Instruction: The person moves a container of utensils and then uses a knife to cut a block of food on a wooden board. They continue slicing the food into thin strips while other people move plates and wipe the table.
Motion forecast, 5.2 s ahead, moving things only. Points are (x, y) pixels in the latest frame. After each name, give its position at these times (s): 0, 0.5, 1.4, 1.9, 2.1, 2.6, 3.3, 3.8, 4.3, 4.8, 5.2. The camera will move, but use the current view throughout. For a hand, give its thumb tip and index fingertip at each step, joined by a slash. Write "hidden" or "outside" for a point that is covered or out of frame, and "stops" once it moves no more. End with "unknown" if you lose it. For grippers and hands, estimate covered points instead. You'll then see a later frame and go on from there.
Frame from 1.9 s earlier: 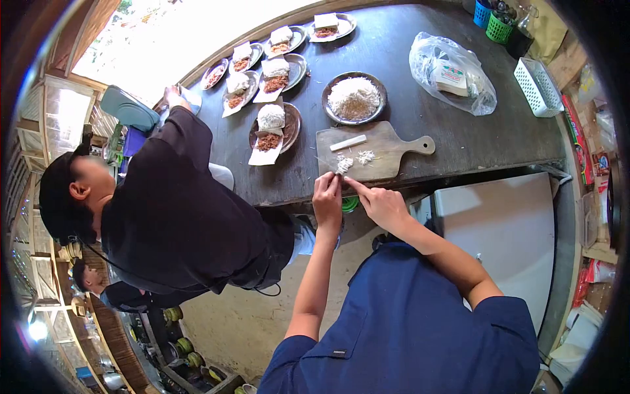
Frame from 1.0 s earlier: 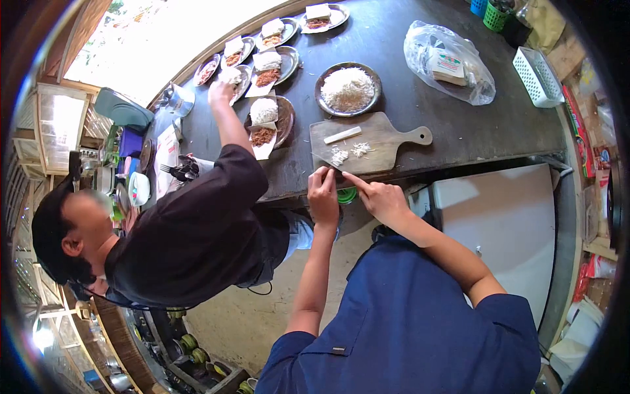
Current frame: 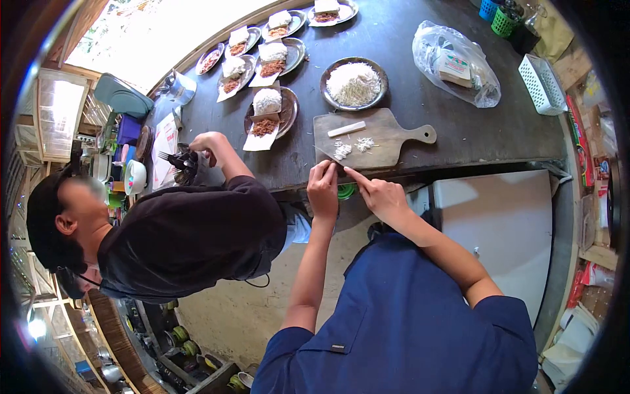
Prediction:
green-handled knife: (342, 166) (337, 164) (337, 165) (333, 162) (341, 162) (360, 156) (358, 153) (363, 162) stops
left hand: (335, 171)/(333, 164) (335, 170)/(332, 163) (334, 172)/(332, 164) (334, 172)/(332, 163) (335, 168)/(334, 161) (354, 160)/(353, 153) stops
right hand: (360, 186)/(347, 166) (356, 183)/(342, 162) (357, 185)/(345, 166) (351, 180)/(338, 162) (358, 182)/(347, 163) (376, 180)/(365, 158) (373, 174)/(361, 151) (380, 184)/(367, 163) (384, 181)/(371, 161) (393, 186)/(380, 167) (386, 182)/(373, 164)

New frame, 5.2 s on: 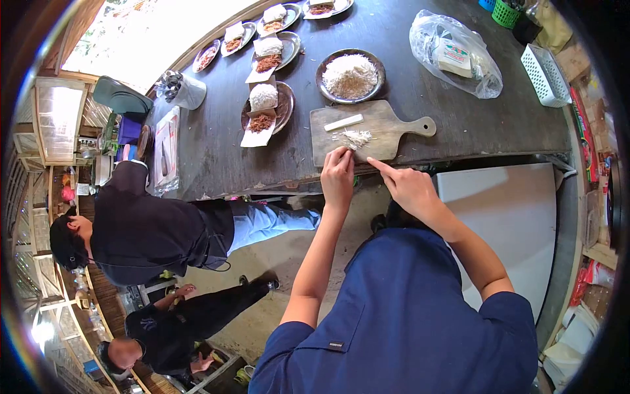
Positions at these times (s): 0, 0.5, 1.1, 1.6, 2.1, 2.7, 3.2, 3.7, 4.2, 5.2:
right hand: (384, 176)/(370, 158) (384, 179)/(371, 160) (376, 173)/(363, 153) (372, 170)/(360, 151) (377, 175)/(364, 156) (372, 172)/(361, 153) (371, 171)/(358, 152) (372, 172)/(359, 152) (374, 178)/(362, 157) (369, 172)/(358, 152)

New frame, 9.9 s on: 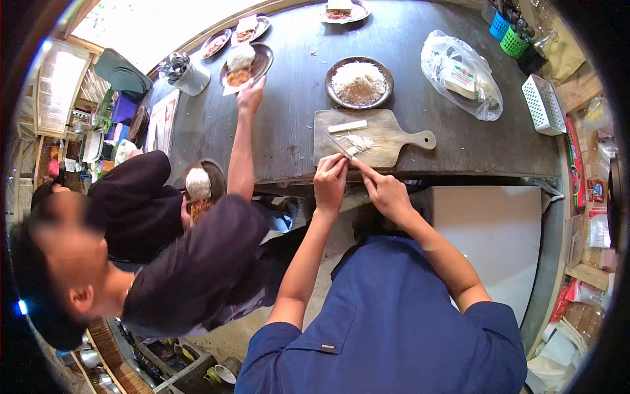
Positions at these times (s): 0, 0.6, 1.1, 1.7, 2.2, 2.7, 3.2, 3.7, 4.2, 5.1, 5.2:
green-handled knife: (349, 157) (351, 161) (352, 161) (355, 165) (348, 153) (363, 155) (365, 158) (376, 162) (393, 159) (387, 153) (390, 152)
left hand: (346, 164)/(344, 157) (346, 165)/(344, 159) (346, 164)/(343, 159) (345, 163)/(343, 158) (345, 163)/(343, 159) (316, 168)/(312, 164) (323, 163)/(318, 157) (330, 157)/(325, 149) (373, 157)/(355, 140) (371, 150)/(354, 132) (370, 149)/(354, 132)
right hand: (366, 179)/(356, 159) (369, 185)/(360, 166) (368, 183)/(360, 166) (370, 187)/(362, 168) (363, 176)/(355, 155) (376, 176)/(369, 157) (377, 176)/(370, 159) (386, 173)/(380, 159) (401, 181)/(397, 162) (401, 173)/(394, 158) (403, 172)/(396, 157)

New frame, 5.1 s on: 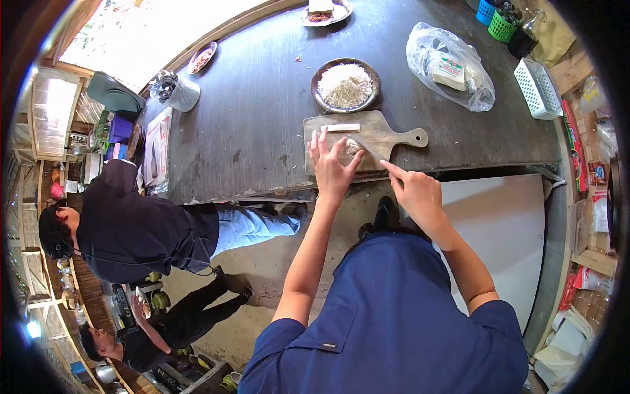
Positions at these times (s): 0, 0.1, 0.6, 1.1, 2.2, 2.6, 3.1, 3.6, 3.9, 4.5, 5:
green-handled knife: (377, 157) (380, 155) (383, 155) (393, 163) (378, 168) (380, 135) (360, 80) (392, 132) (389, 160) (384, 158) (402, 162)
small pile of thin white food strips: (351, 147) (353, 145) (353, 146) (353, 146) (349, 145) (351, 113) (335, 75) hidden hidden hidden hidden
left hand: (362, 154)/(343, 137) (361, 153)/(343, 137) (360, 155)/(341, 136) (363, 165)/(334, 147) (352, 162)/(328, 142) (345, 134)/(315, 116) (336, 93)/(308, 82) (314, 141)/(293, 128) (344, 157)/(329, 139) (341, 151)/(318, 131) (345, 157)/(328, 136)
right hand: (393, 176)/(385, 161) (394, 174)/(386, 160) (397, 175)/(390, 161) (407, 178)/(404, 165) (390, 175)/(386, 166) (391, 142)/(387, 136) (373, 90)/(371, 80) (405, 145)/(410, 134) (403, 173)/(409, 166) (396, 166)/(400, 160) (413, 175)/(417, 170)

